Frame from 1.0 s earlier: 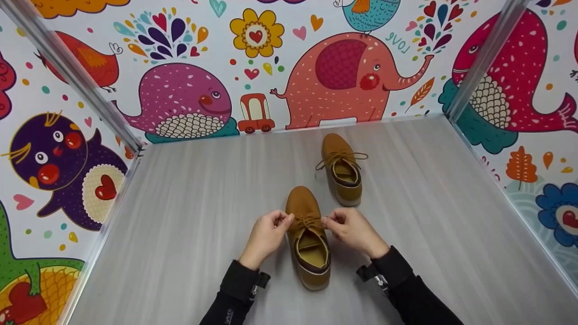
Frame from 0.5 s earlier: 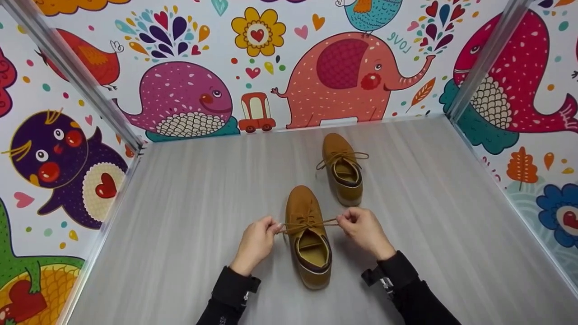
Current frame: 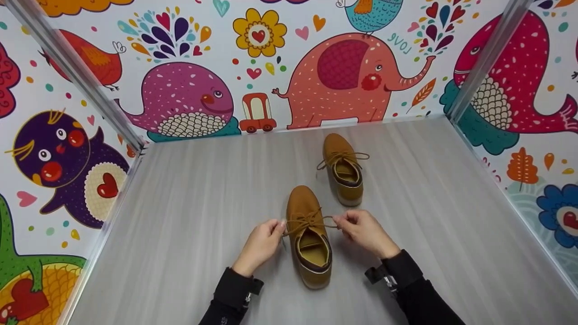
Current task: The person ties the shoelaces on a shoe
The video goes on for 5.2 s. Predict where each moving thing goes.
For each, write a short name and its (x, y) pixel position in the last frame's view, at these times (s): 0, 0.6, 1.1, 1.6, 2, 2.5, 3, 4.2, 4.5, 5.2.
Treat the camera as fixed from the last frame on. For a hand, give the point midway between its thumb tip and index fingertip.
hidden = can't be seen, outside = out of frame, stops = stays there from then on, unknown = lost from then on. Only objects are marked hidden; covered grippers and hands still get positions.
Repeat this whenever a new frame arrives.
tan suede shoe: (309, 237) (309, 237) (309, 237) (309, 237) (309, 237) (309, 237) (309, 237) (308, 236) (307, 233) (298, 189)
brown shoelace: (307, 225) (307, 225) (307, 224) (306, 223) (308, 226) (306, 223) (307, 226) (307, 225) (306, 220) (297, 177)
left hand: (285, 232) (277, 233) (273, 230) (272, 228) (272, 231) (270, 230) (270, 234) (300, 259) (301, 252) (292, 203)
right hand: (337, 228) (342, 227) (343, 228) (341, 226) (347, 231) (348, 224) (349, 229) (329, 264) (325, 258) (313, 207)

